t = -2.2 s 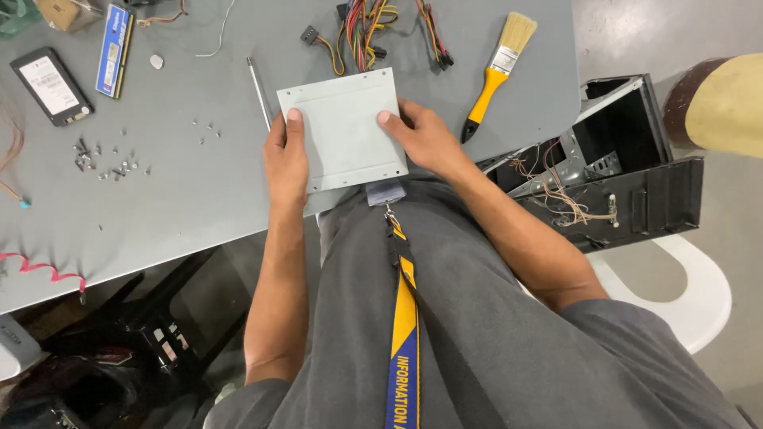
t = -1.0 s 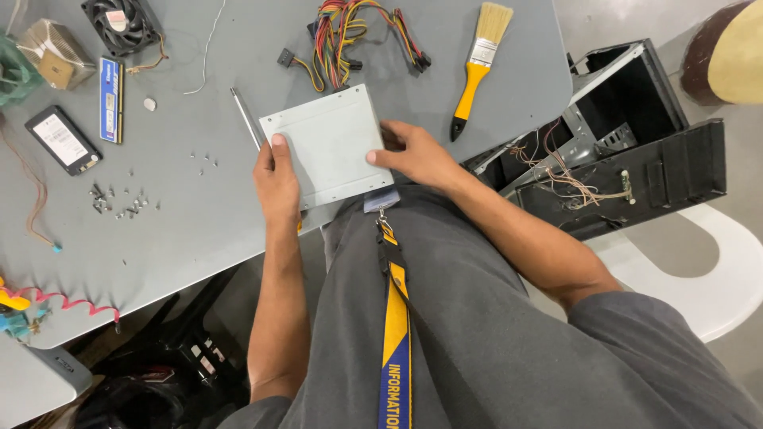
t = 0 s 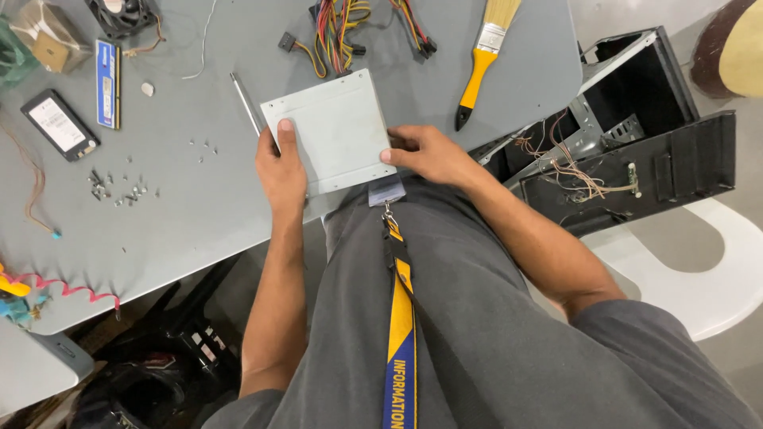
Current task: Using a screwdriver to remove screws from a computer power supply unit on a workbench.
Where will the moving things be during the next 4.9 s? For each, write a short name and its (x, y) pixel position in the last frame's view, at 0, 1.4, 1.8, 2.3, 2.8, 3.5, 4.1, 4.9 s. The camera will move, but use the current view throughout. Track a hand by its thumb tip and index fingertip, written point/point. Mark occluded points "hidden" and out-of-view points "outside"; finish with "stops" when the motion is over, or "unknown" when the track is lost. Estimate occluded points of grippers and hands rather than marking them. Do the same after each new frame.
grey metal power supply cover: (328, 132) (337, 133) (336, 129) (334, 127) (312, 143) (305, 27) (294, 72) (323, 135)
left hand: (283, 124)/(285, 128) (295, 114)/(279, 95) (285, 109)/(279, 94) (281, 134)/(261, 106) (259, 161)/(191, 98) (265, 177)/(242, 85) (205, 130)/(208, 91) (283, 152)/(286, 131)
right hand: (370, 155)/(380, 131) (357, 94)/(366, 55) (362, 84)/(367, 54) (365, 81)/(364, 49) (384, 62)/(380, 39) (327, 111)/(322, 45) (398, 141)/(382, 130) (327, 118)/(351, 70)

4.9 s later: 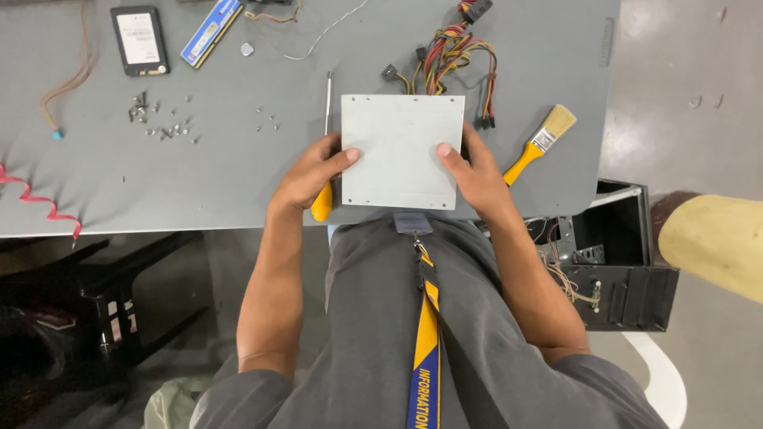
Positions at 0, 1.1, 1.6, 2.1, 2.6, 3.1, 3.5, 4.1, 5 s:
grey metal power supply cover: (401, 151) (397, 156) (396, 139) (396, 138) (398, 138) (399, 138) (395, 136) (383, 135) (403, 136)
power supply unit with coloured cables: (402, 145) (400, 146) (399, 136) (399, 135) (401, 135) (401, 135) (397, 133) (386, 133) (403, 136)
left hand: (358, 151)/(355, 136) (371, 129)/(363, 134) (368, 110)/(354, 129) (370, 114)/(355, 129) (372, 115)/(355, 129) (373, 111)/(357, 130) (373, 109)/(365, 129) (369, 111)/(353, 128) (345, 152)/(349, 146)
right hand: (430, 138)/(449, 112) (431, 127)/(444, 123) (436, 110)/(446, 113) (435, 112)/(446, 113) (435, 114)/(446, 117) (437, 119)/(443, 121) (430, 133)/(442, 131) (428, 172)/(442, 155) (430, 142)/(441, 130)

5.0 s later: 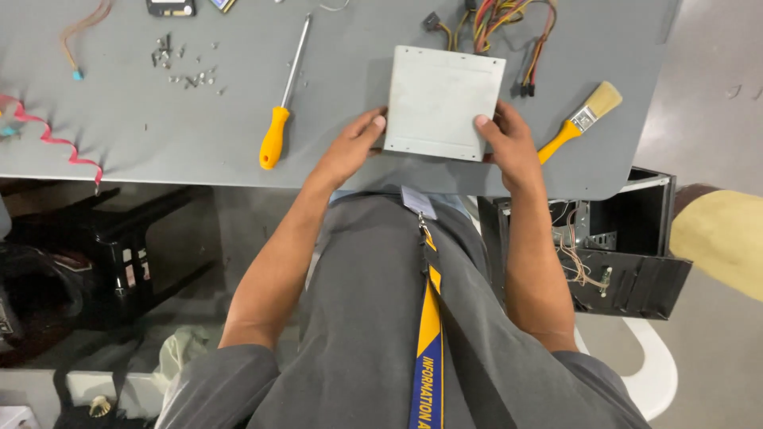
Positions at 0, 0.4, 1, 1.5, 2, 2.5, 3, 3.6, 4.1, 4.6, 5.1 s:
long yellow-handled screwdriver: (284, 101) (284, 101) (296, 96) (434, 88) (429, 112) (443, 109) (468, 116) (480, 120) (518, 155) (580, 154) (632, 145)
few small silver screws: (293, 79) (293, 79) (293, 79) (293, 79) (299, 76) (268, 73) (301, 73) (299, 72) (394, 71) (436, 70) (464, 80)
left hand: (385, 116)/(386, 110) (369, 133)/(373, 125) (302, 122)/(293, 102) (281, 84)/(276, 57) (294, 84)/(298, 82) (263, 64)/(270, 65) (306, 79)/(306, 75) (301, 62)/(307, 69) (386, 66)/(400, 82) (431, 61)/(448, 76) (457, 71)/(475, 79)
right hand: (474, 112)/(484, 100) (477, 112)/(487, 114) (350, 155)/(353, 131) (421, 153)/(432, 129) (414, 173)/(428, 150) (424, 169)/(440, 146) (444, 172)/(461, 151) (482, 169)/(507, 150) (575, 200)/(605, 188) (636, 196)/(677, 188) (715, 171)/outside

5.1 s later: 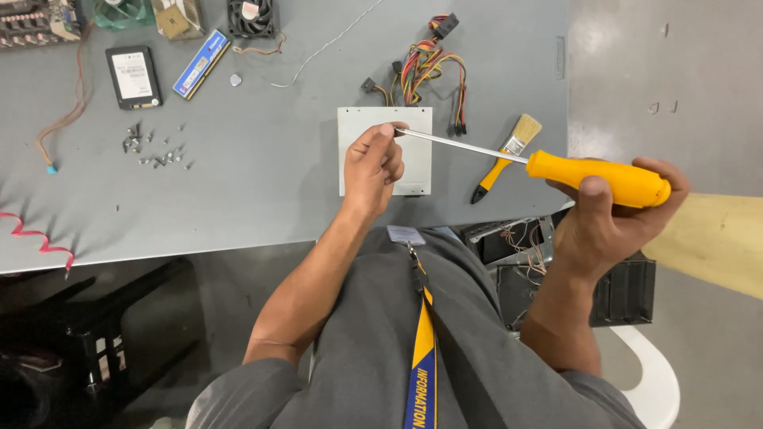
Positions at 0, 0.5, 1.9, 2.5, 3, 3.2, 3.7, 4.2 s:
long yellow-handled screwdriver: (532, 163) (548, 112) (470, 69) (454, 80) (460, 87) (467, 86) (474, 99) (484, 108)
left hand: (387, 125)/(406, 129) (405, 117)/(408, 110) (429, 107)/(433, 98) (401, 110)/(395, 120) (384, 118)/(396, 102) (376, 118)/(387, 113) (399, 118)/(390, 109) (412, 121)/(400, 104)
right hand: (596, 174)/(640, 170) (598, 106)/(648, 82) (434, 71)/(486, 37) (430, 92)/(479, 110) (432, 103)/(442, 102) (439, 101)/(434, 95) (433, 100)/(437, 93) (434, 110)/(438, 101)

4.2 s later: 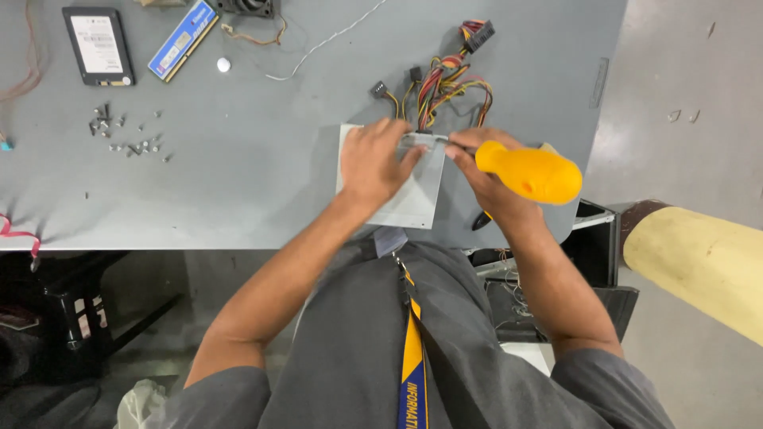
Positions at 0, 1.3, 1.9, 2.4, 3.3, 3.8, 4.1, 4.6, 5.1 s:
long yellow-handled screwdriver: (503, 161) (526, 177) (512, 130) (479, 132) (460, 181) (464, 176) (470, 170) stops
left hand: (421, 151)/(410, 132) (426, 149)/(429, 139) (424, 145)/(426, 144) (449, 142)/(446, 132) (415, 137)/(407, 135) stops
right hand: (448, 153)/(453, 141) (462, 146)/(454, 126) (441, 130)/(467, 135) (523, 190)/(527, 139) (475, 158)/(505, 159) (485, 182)/(481, 158) (483, 178)/(498, 151) (473, 161)/(520, 154) (490, 182)/(497, 155)

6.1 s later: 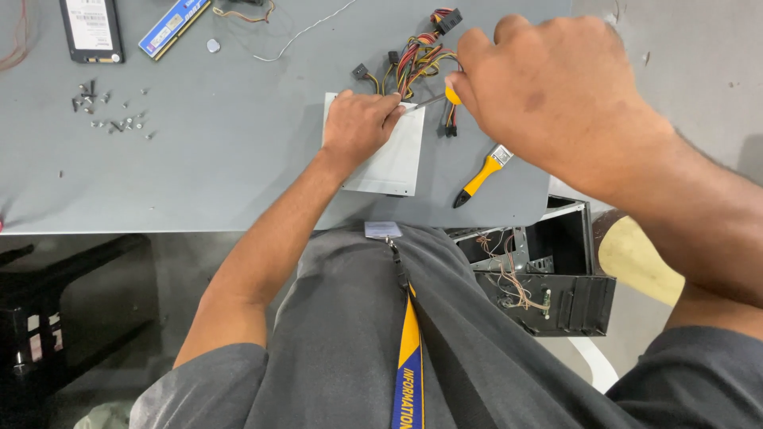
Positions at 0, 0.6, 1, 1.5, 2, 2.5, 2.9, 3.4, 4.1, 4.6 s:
long yellow-handled screwdriver: (453, 93) (455, 90) (454, 86) (452, 85) (453, 84) (451, 94) (454, 88) (459, 90) (476, 77) (558, 139)
left hand: (398, 106)/(394, 105) (398, 106)/(391, 108) (398, 106)/(391, 108) (398, 106)/(394, 103) (397, 105)/(388, 110) (397, 107)/(391, 107) (398, 106)/(390, 109) (398, 106)/(393, 104) (351, 91)/(370, 72) (342, 139)/(345, 147)
right hand: (459, 82)/(498, 71) (465, 88)/(488, 53) (460, 82)/(498, 60) (460, 90)/(481, 60) (461, 79)/(488, 57) (451, 80)/(487, 66) (454, 91)/(487, 64) (471, 106)/(470, 64) (486, 74)/(517, 25) (645, 127)/(663, 107)

